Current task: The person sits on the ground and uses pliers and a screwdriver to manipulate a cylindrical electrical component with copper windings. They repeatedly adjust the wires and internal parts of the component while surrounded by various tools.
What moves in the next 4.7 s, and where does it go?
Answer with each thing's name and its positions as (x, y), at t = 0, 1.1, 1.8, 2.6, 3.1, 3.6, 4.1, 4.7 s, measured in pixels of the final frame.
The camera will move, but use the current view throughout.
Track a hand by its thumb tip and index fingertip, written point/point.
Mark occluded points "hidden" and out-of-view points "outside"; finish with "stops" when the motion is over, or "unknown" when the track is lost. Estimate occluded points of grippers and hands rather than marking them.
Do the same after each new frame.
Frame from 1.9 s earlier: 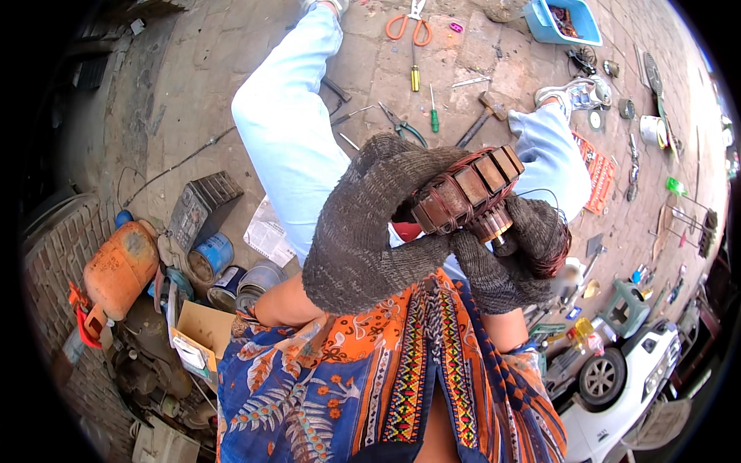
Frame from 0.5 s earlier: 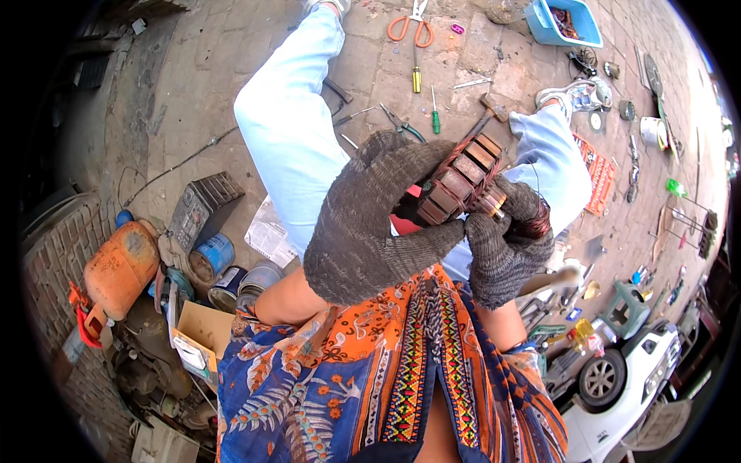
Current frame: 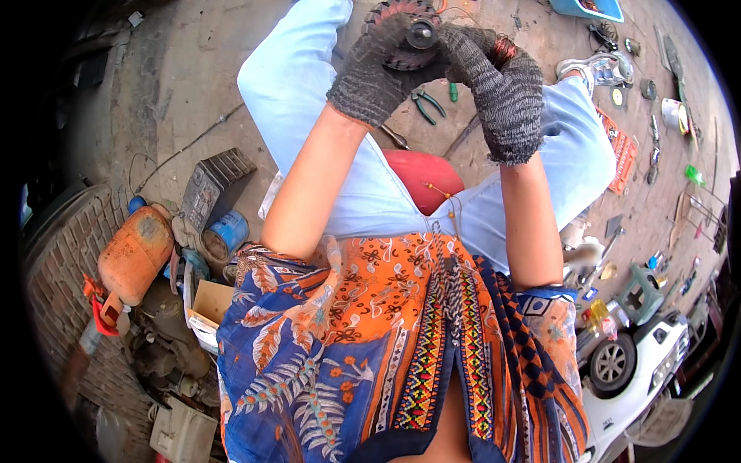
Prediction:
copper-wound motor rotor: (404, 35) (403, 143) (381, 83) (381, 44) (446, 95) (376, 79) (362, 77) (375, 79)
green-handled needle-nose pliers: (421, 98) (421, 98) (421, 98) (433, 98) (504, 144) (479, 182) (478, 171) (478, 169)
coil of copper wire: (501, 52) (468, 142) (461, 154) (465, 127) (481, 151) (508, 196) (518, 182) (518, 185)
left hand: (388, 13)/(421, 10) (411, 150)/(394, 144) (395, 75)/(393, 79) (394, 51)/(383, 32) (450, 147)/(458, 48) (410, 140)/(407, 17) (391, 147)/(382, 22) (394, 132)/(399, 39)
right hand: (452, 47)/(449, 42) (459, 130)/(459, 132) (436, 151)/(456, 134) (442, 132)/(440, 124) (475, 205)/(457, 170) (475, 233)/(467, 177) (484, 215)/(484, 175) (472, 206)/(478, 184)

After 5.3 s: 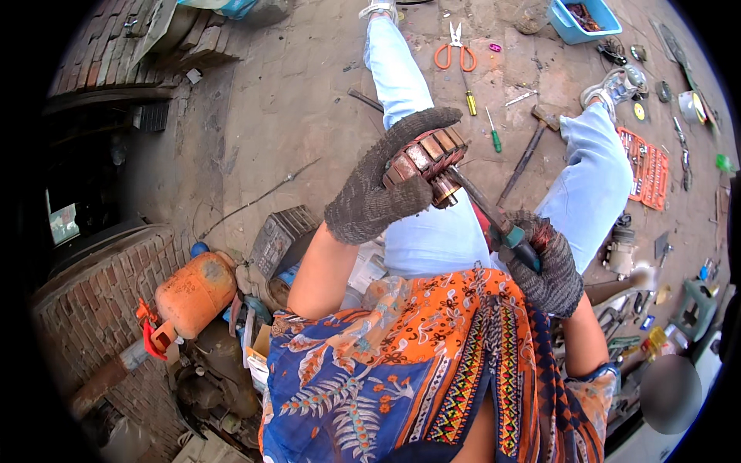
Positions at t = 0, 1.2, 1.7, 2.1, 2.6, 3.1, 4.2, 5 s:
copper-wound motor rotor: (427, 160) (445, 165) (432, 158) (433, 156) (419, 152) (415, 150) (425, 152) (431, 168)
green-handled needle-nose pliers: (505, 228) (513, 227) (495, 213) (489, 225) (501, 199) (503, 192) (490, 199) (504, 206)
coil of copper wire: (541, 235) (553, 230) (542, 222) (515, 226) (555, 209) (561, 207) (537, 202) (555, 208)
left hand: (430, 179)/(443, 119) (441, 176)/(448, 130) (415, 167)/(430, 126) (432, 163)/(430, 119) (401, 159)/(406, 118) (380, 139)/(413, 119) (416, 141)/(419, 124) (410, 142)/(432, 139)
right hand: (507, 258)/(501, 240) (518, 254)/(510, 230) (519, 259)/(497, 219) (489, 270)/(474, 229) (527, 239)/(519, 208) (529, 225)/(520, 200) (509, 234)/(510, 210) (515, 236)/(518, 212)

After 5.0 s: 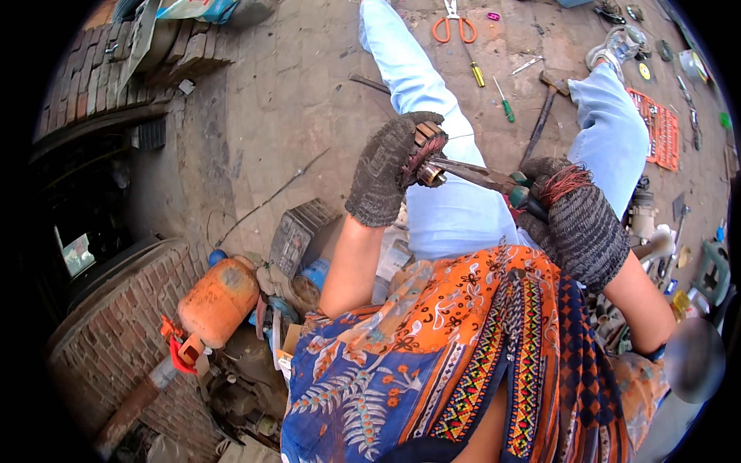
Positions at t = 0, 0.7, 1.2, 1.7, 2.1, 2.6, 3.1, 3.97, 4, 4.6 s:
green-handled needle-nose pliers: (507, 186) (491, 210) (485, 206) (490, 197) (504, 169) (521, 156) (523, 183) (510, 189) (510, 189) (507, 181)
coil of copper wire: (565, 184) (523, 200) (511, 204) (495, 218) hidden hidden hidden (561, 189) stops
left hand: (398, 129)/(424, 122) (372, 129)/(437, 127) (376, 123)/(431, 105) (390, 131)/(424, 128) (390, 135)/(433, 126) (387, 153)/(417, 133) (386, 134)/(426, 119) (408, 155)/(422, 133) (412, 157)/(421, 134) (410, 142)/(426, 133)
right hand: (523, 218)/(524, 191) (501, 243)/(479, 190) (480, 241)/(466, 194) (514, 207)/(481, 204) (515, 185)/(498, 186) (523, 162)/(511, 175) (511, 217)/(504, 191) (526, 221)/(530, 195) (526, 220)/(529, 194) (523, 200)/(529, 178)

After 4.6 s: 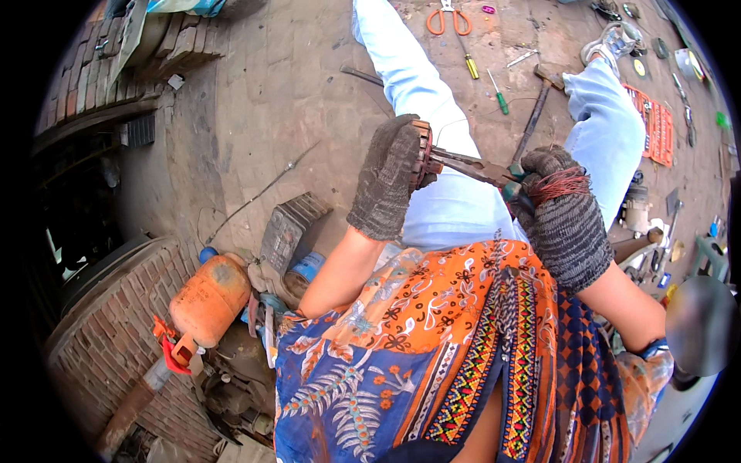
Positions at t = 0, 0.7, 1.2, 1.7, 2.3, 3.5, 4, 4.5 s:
copper-wound motor rotor: (423, 155) (417, 155) (417, 160) (411, 162) (412, 165) (414, 173) stops
green-handled needle-nose pliers: (500, 178) (487, 176) (484, 191) (486, 196) (488, 194) (487, 200) (497, 198) (488, 196)
coil of copper wire: (559, 185) (536, 176) (525, 189) (531, 191) (537, 193) (534, 198) (548, 197) (543, 197)
left hand: (401, 139)/(417, 129) (395, 137)/(409, 133) (396, 140)/(411, 136) (386, 142)/(406, 138) (383, 144)/(408, 142) (381, 153)/(410, 149) (388, 158)/(403, 152) (396, 160)/(403, 144)
right hand: (517, 198)/(524, 175) (502, 200)/(501, 186) (501, 230)/(498, 207) (507, 233)/(500, 207) (510, 233)/(507, 208) (510, 248)/(509, 218) (522, 250)/(511, 217) (512, 240)/(515, 213)

